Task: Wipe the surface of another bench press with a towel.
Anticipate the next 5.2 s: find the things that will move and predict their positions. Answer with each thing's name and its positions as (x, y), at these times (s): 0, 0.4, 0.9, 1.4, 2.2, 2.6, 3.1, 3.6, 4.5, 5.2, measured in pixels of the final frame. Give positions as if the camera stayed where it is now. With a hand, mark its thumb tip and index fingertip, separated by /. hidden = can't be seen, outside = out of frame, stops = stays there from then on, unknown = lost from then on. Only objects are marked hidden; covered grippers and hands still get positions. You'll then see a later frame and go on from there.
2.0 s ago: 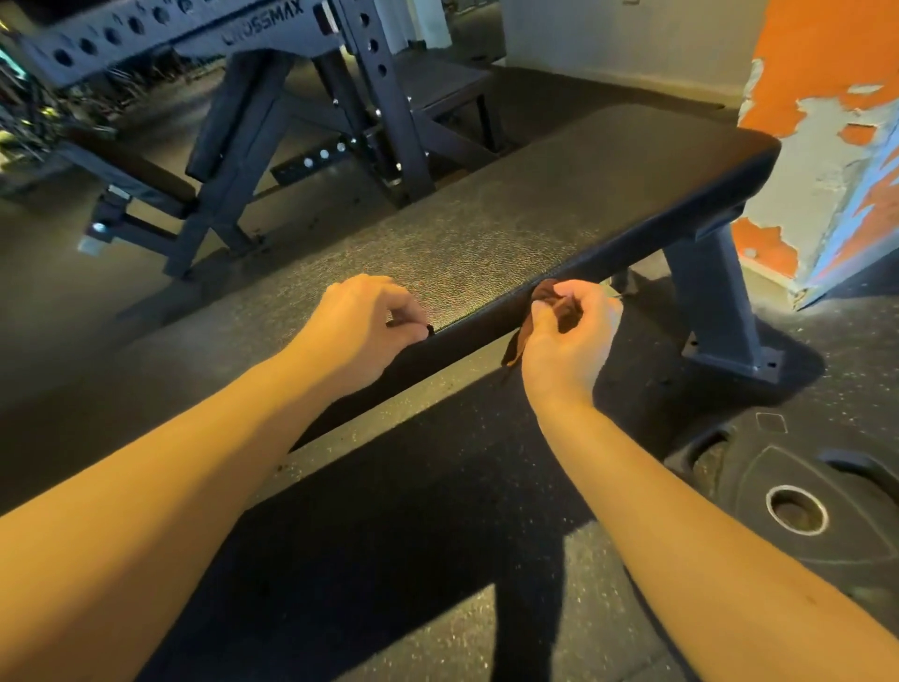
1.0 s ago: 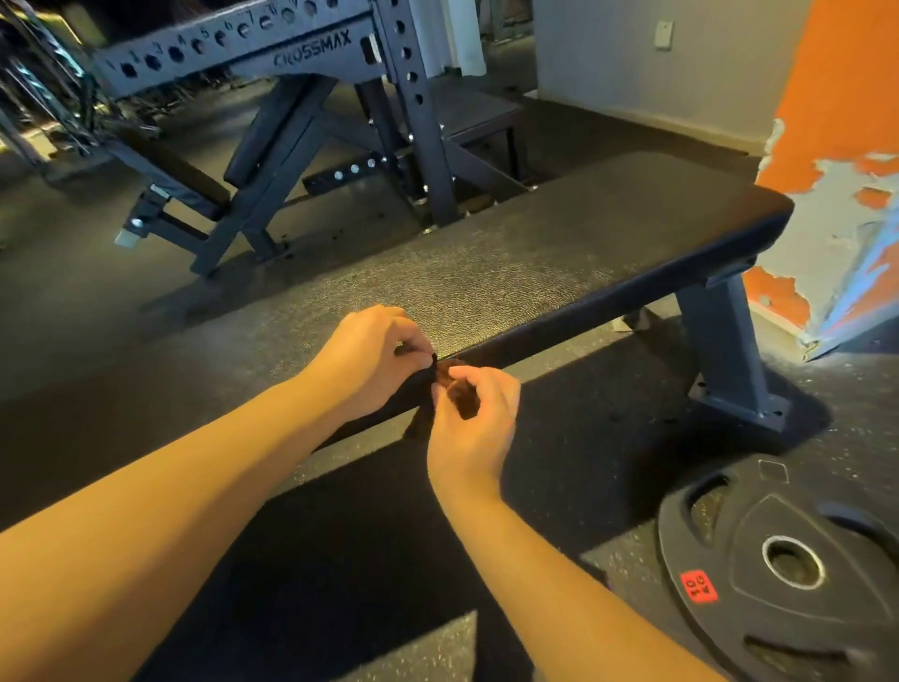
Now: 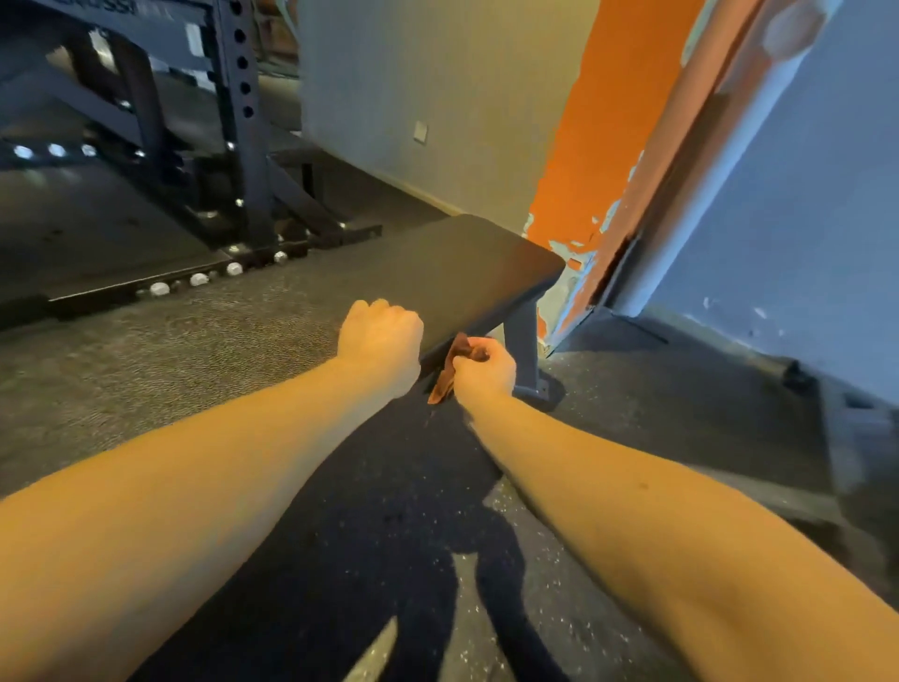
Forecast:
small brown towel: (451, 364) (458, 363) (459, 358) (469, 355) (451, 360) (442, 366) (391, 407) (388, 410) (364, 426) (319, 440)
left hand: (408, 350)/(401, 351) (411, 351)/(395, 360) (381, 373)/(382, 379) (371, 378)/(377, 390) (372, 378)/(363, 391) (366, 380)/(371, 378) (346, 394)/(348, 402) (323, 402)/(335, 385) (287, 423)/(285, 441) (294, 430)/(294, 440)
right hand: (463, 354)/(464, 341) (462, 356)/(468, 349) (453, 353)/(464, 348) (474, 345)/(487, 345) (439, 358)/(452, 348) (448, 354)/(456, 344) (394, 398)/(405, 383) (380, 404)/(391, 392) (360, 418)/(373, 407) (338, 441)/(316, 423)

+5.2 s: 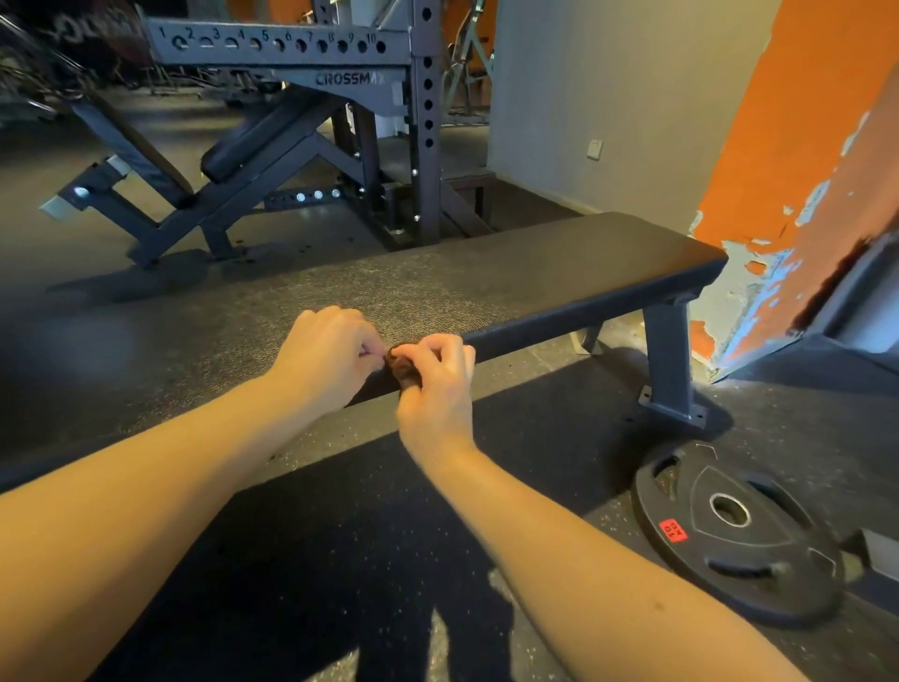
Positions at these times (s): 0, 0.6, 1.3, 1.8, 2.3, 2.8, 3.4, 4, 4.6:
small brown towel: (403, 367) (394, 381) (401, 386) (349, 399) (378, 369) (470, 357) (355, 427) (365, 455) (374, 446)
left hand: (383, 351)/(383, 360) (359, 354)/(363, 352) (348, 354)/(359, 346) (289, 368)/(301, 363) (261, 376)/(279, 374) (275, 382)/(291, 368) (328, 391)/(347, 341) (359, 405)/(347, 423) (377, 424)/(368, 442)
right hand: (419, 373)/(402, 352) (396, 384)/(393, 366) (409, 374)/(415, 366) (341, 390)/(343, 380) (361, 373)/(357, 356) (464, 354)/(470, 343) (355, 397)/(354, 385) (386, 408)/(405, 411) (386, 425)/(374, 415)

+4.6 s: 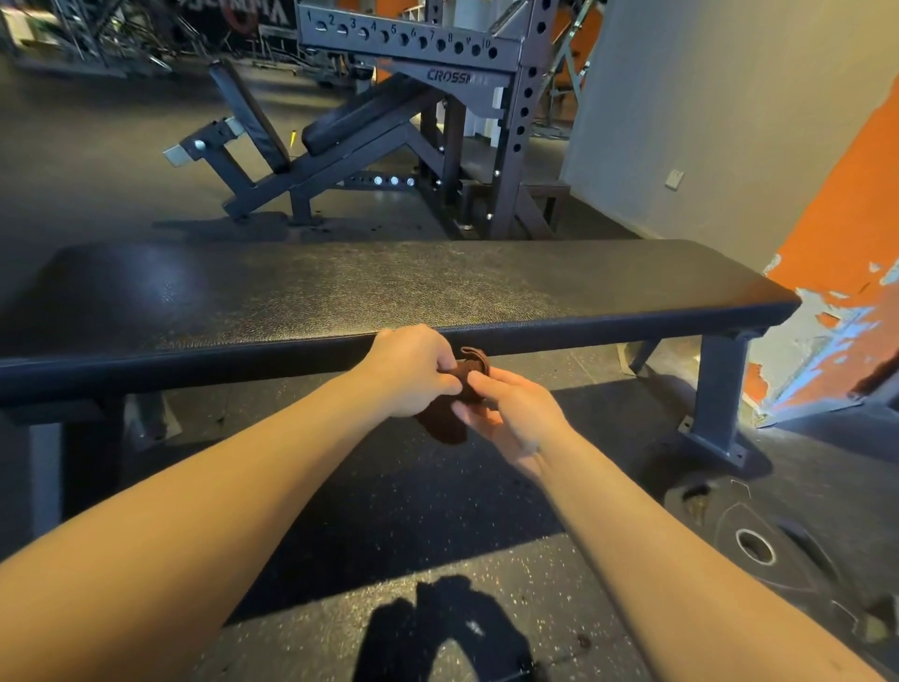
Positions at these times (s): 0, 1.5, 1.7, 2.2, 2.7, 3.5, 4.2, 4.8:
small brown towel: (455, 395) (394, 352) (472, 332) (389, 328) (358, 334) (391, 347) (436, 367) (434, 348)
left hand: (462, 376)/(453, 389) (334, 327)/(336, 314) (334, 328)/(336, 313) (327, 327)/(327, 316) (325, 328)/(331, 317) (336, 337)/(328, 321) (317, 323)/(308, 319) (339, 329)/(333, 334)
right hand: (467, 380)/(457, 371) (390, 344)/(402, 335) (469, 319)/(480, 315) (387, 329)/(397, 315) (337, 344)/(350, 326) (375, 348)/(394, 328) (428, 358)/(465, 345) (421, 350)/(444, 339)

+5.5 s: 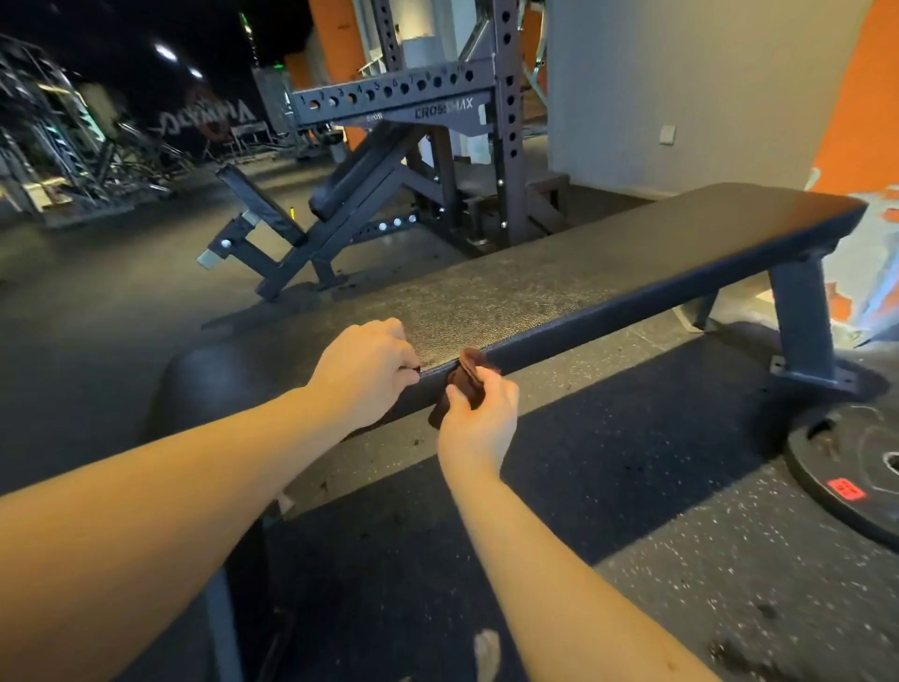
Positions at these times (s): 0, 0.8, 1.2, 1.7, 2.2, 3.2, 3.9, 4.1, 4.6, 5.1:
small brown towel: (462, 381) (493, 349) (416, 379) (393, 396) (424, 396) (445, 383) (412, 380) (299, 435) (327, 411) (338, 415)
left hand: (417, 364)/(419, 360) (401, 377)/(395, 386) (387, 379)/(386, 371) (370, 385)/(359, 400) (371, 383)/(357, 399) (311, 402)/(310, 410) (224, 435)/(234, 437) (212, 439)/(223, 442) (199, 445)/(210, 444) (171, 459)/(173, 461)
right hand: (466, 378)/(481, 360) (481, 350)/(503, 336) (414, 381)/(425, 362) (387, 397)/(399, 375) (408, 399)/(429, 383) (436, 378)/(451, 367) (393, 381)/(412, 364) (294, 439)/(301, 417) (309, 420)/(318, 403) (319, 415)/(330, 401)

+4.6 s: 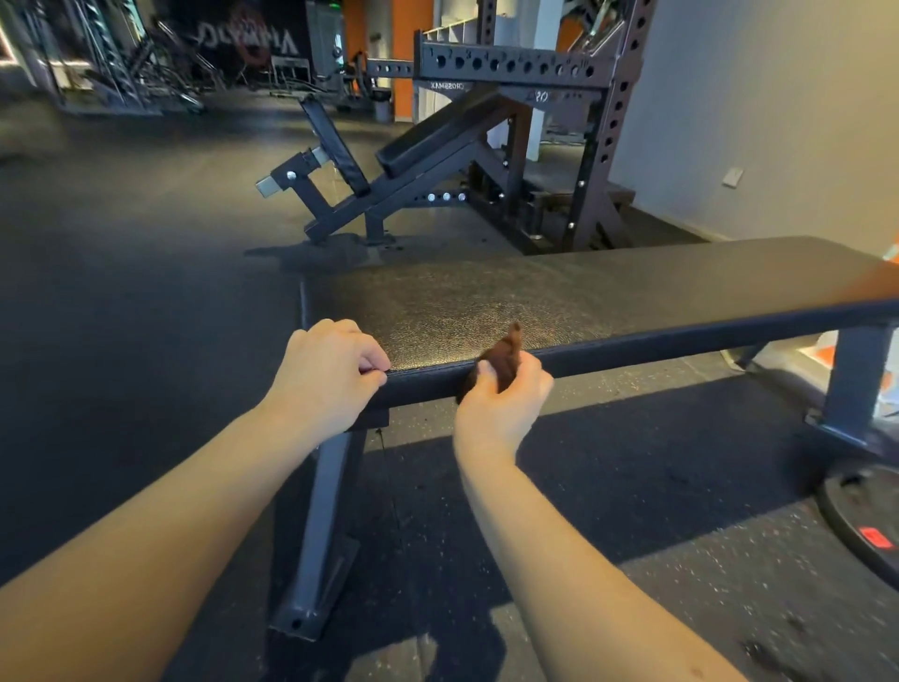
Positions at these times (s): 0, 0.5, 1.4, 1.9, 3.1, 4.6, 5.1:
small brown towel: (499, 360) (513, 366) (406, 403) (394, 395) (371, 386) (496, 412) (503, 549)
left hand: (384, 363)/(391, 365) (358, 370)/(362, 372) (320, 374)/(313, 372) (305, 377)/(305, 372) (258, 385)/(268, 385) (503, 385)/(500, 369) (504, 521)/(503, 527)
right hand: (478, 364)/(492, 351) (492, 362)/(511, 351) (399, 397)/(420, 385) (378, 390)/(393, 384) (364, 397)/(371, 384) (516, 434)/(493, 392) (519, 532)/(524, 532)

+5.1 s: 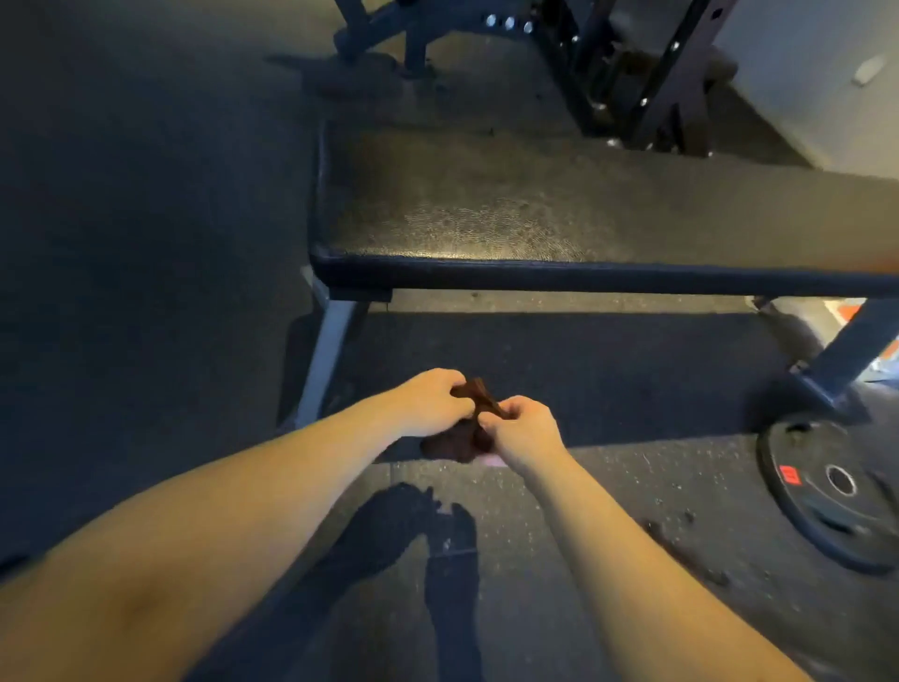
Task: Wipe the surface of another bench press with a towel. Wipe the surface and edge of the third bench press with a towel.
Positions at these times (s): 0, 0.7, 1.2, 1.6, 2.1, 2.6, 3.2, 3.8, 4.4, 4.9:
small brown towel: (466, 426) hidden hidden hidden hidden hidden outside outside outside outside

